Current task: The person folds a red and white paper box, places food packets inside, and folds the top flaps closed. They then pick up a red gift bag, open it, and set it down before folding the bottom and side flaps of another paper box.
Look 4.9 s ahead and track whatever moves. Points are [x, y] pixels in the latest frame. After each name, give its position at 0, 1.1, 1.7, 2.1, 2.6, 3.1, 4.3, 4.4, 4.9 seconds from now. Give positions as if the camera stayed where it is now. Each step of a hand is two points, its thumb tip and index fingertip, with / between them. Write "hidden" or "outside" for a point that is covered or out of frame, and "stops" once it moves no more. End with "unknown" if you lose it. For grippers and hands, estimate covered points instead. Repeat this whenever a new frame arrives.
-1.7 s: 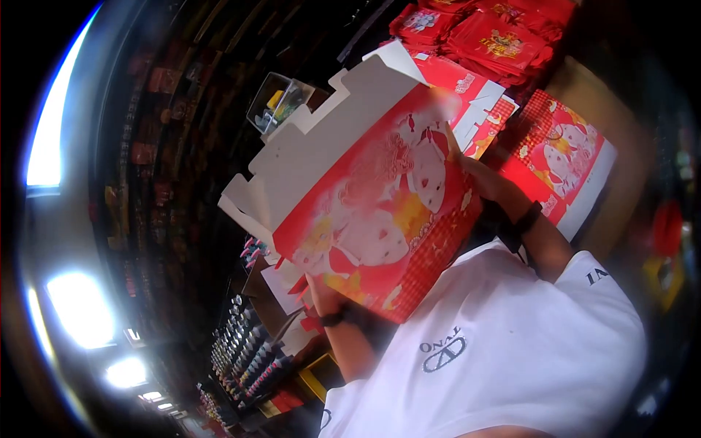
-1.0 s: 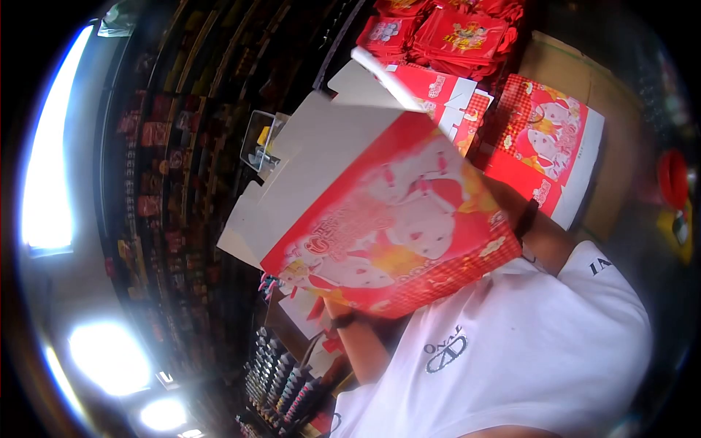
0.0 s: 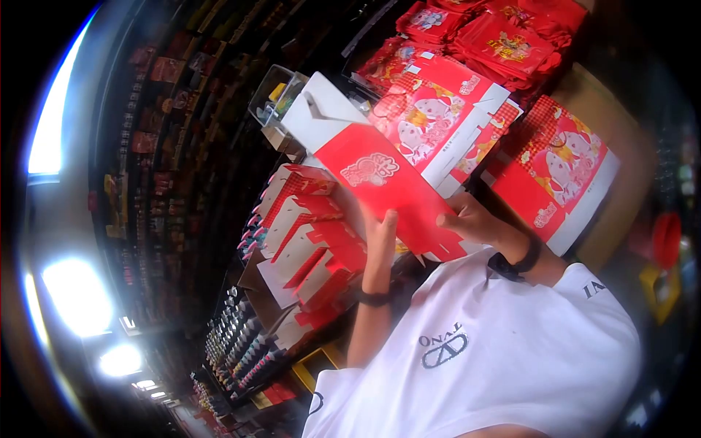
red and white paper gift box: [372, 170] [386, 173] [391, 179] [383, 187] [420, 167] [386, 183] [314, 227] [317, 237] [320, 241]
left hand: [388, 208]/[369, 183] [365, 211]/[368, 191] [343, 209]/[364, 189] [350, 211]/[375, 206] [415, 238]/[399, 205] [368, 239]/[386, 242] [339, 256]/[301, 228] [337, 250]/[308, 228] [330, 248]/[313, 233]
right hand: [436, 216]/[436, 226] [425, 223]/[438, 217] [426, 240]/[435, 227] [425, 239]/[436, 228] [447, 217]/[449, 217] [415, 217]/[440, 216] [354, 284]/[354, 280] [352, 285]/[354, 282] [345, 290]/[356, 284]

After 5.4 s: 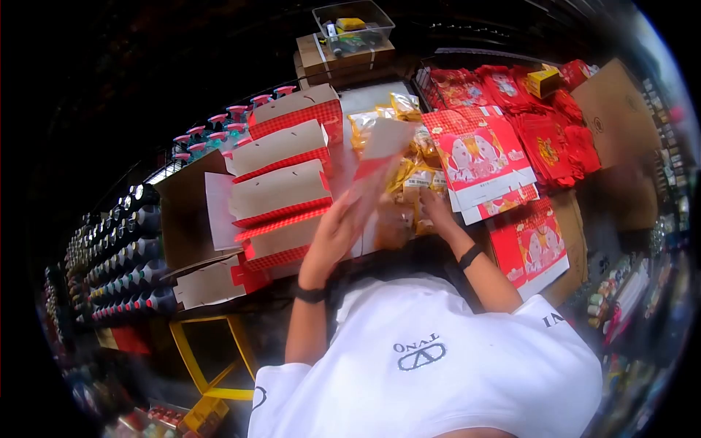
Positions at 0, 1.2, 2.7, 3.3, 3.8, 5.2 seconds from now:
red and white paper gift box: [378, 181] [436, 176] [437, 211] [433, 227] [425, 230] [422, 230]
left hand: [354, 212]/[356, 189] [396, 218]/[373, 188] [380, 246]/[360, 214] [379, 228]/[369, 212] [364, 224]/[359, 213] [366, 219]/[357, 212]
right hand: [423, 189]/[419, 189] [490, 174]/[470, 167] [490, 172]/[483, 171] [424, 224]/[416, 197] [410, 249]/[402, 240] [394, 255]/[411, 257]

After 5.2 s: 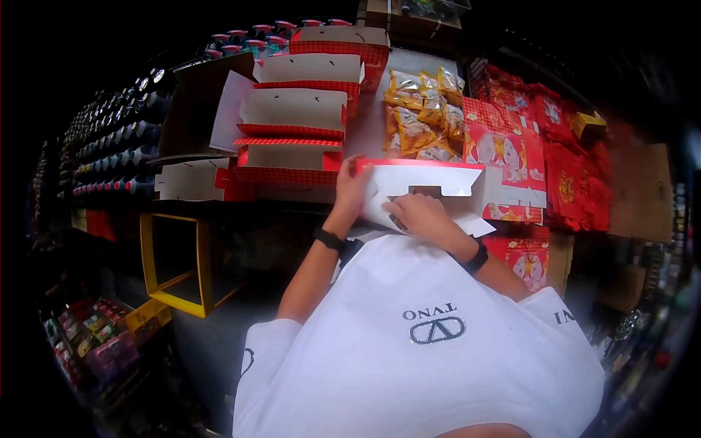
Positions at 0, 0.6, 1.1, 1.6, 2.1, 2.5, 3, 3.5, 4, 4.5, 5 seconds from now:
red and white paper gift box: [423, 197] [428, 182] [418, 179] [422, 181] [418, 185] [415, 183] [420, 185] [426, 187] [425, 193] [423, 191] [432, 195]
left hand: [372, 165]/[365, 156] [381, 187]/[369, 155] [357, 178]/[349, 153] [361, 182]/[353, 149] [363, 198]/[352, 157] [358, 200]/[354, 162] [368, 182]/[359, 155] [384, 193]/[368, 152] [377, 205]/[369, 173] [367, 204]/[364, 164] [362, 198]/[370, 171]
right hand: [387, 209]/[402, 219] [407, 178]/[398, 162] [383, 215]/[383, 199] [376, 200]/[384, 197] [374, 189]/[382, 182] [374, 187]/[379, 164] [389, 181]/[389, 172] [385, 195]/[379, 183] [397, 201]/[392, 190] [395, 207]/[388, 198] [403, 215]/[392, 208]

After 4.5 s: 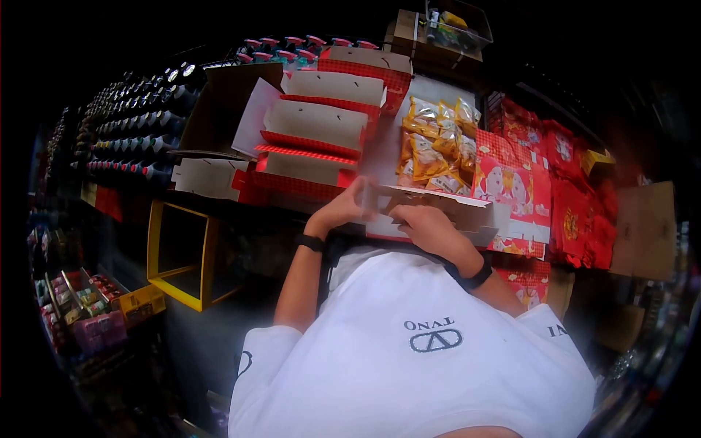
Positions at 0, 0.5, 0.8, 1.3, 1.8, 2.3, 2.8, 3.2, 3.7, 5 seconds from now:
left hand: [375, 222]/[376, 184] [371, 216]/[381, 192] [385, 213]/[392, 194] [388, 202]/[386, 186] [377, 188]/[374, 178] [362, 172]/[373, 176] [369, 183]/[376, 180] [387, 214]/[378, 183] [388, 206]/[374, 179] [373, 219]/[369, 187]
right hand: [401, 227]/[396, 218] [407, 236]/[398, 229] [404, 249]/[397, 241] [392, 224]/[400, 225] [386, 216]/[389, 212] [395, 222]/[399, 217] [399, 221]/[399, 213] [405, 213]/[401, 206] [401, 193]/[401, 180] [412, 198]/[405, 184]

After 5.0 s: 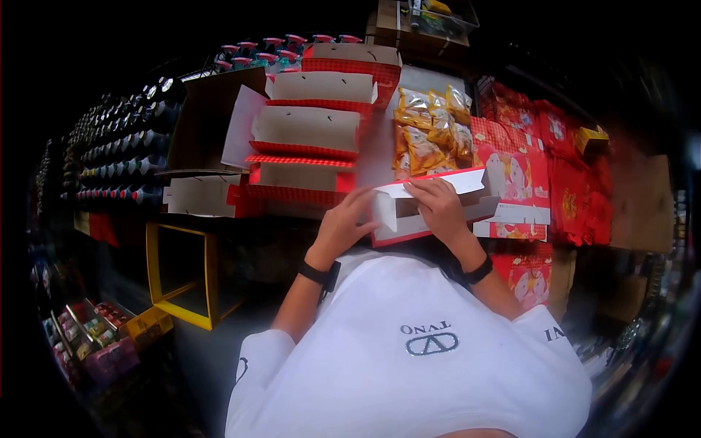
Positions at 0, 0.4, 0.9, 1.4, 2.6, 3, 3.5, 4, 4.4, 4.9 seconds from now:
left hand: [378, 224]/[372, 192] [395, 221]/[389, 184] [391, 220]/[388, 189] [394, 220]/[376, 181] [390, 230]/[365, 180] [379, 217]/[362, 199] [391, 200]/[380, 190] [395, 197]/[394, 173] [391, 184]/[382, 161] [393, 198]/[395, 175]
right hand: [417, 199]/[409, 186] [416, 207]/[409, 192] [417, 221]/[410, 215] [408, 218]/[405, 195] [400, 219]/[388, 190] [408, 206]/[398, 183] [413, 196]/[423, 185] [412, 211]/[414, 198] [417, 213]/[416, 202] [442, 215]/[453, 198]

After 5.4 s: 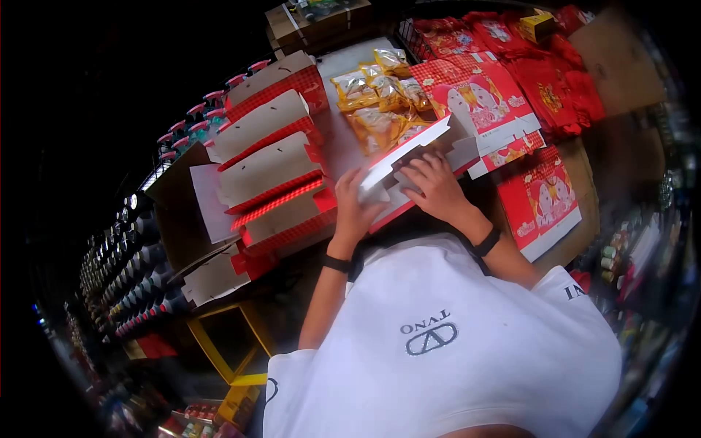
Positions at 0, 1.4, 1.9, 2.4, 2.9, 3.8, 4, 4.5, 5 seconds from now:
left hand: [382, 202]/[367, 168] [373, 193]/[336, 172] [350, 180]/[342, 175] [364, 183]/[350, 177] [370, 201]/[363, 185] [373, 187]/[352, 175] [375, 188]/[353, 176] [375, 187]/[351, 175] [372, 184]/[349, 175]
right hand: [406, 191]/[402, 168] [395, 203]/[388, 190] [398, 215]/[387, 204] [391, 205]/[392, 194] [393, 203]/[390, 193] [385, 196]/[405, 184] [386, 201]/[405, 186] [388, 196]/[406, 185] [387, 193]/[404, 183]

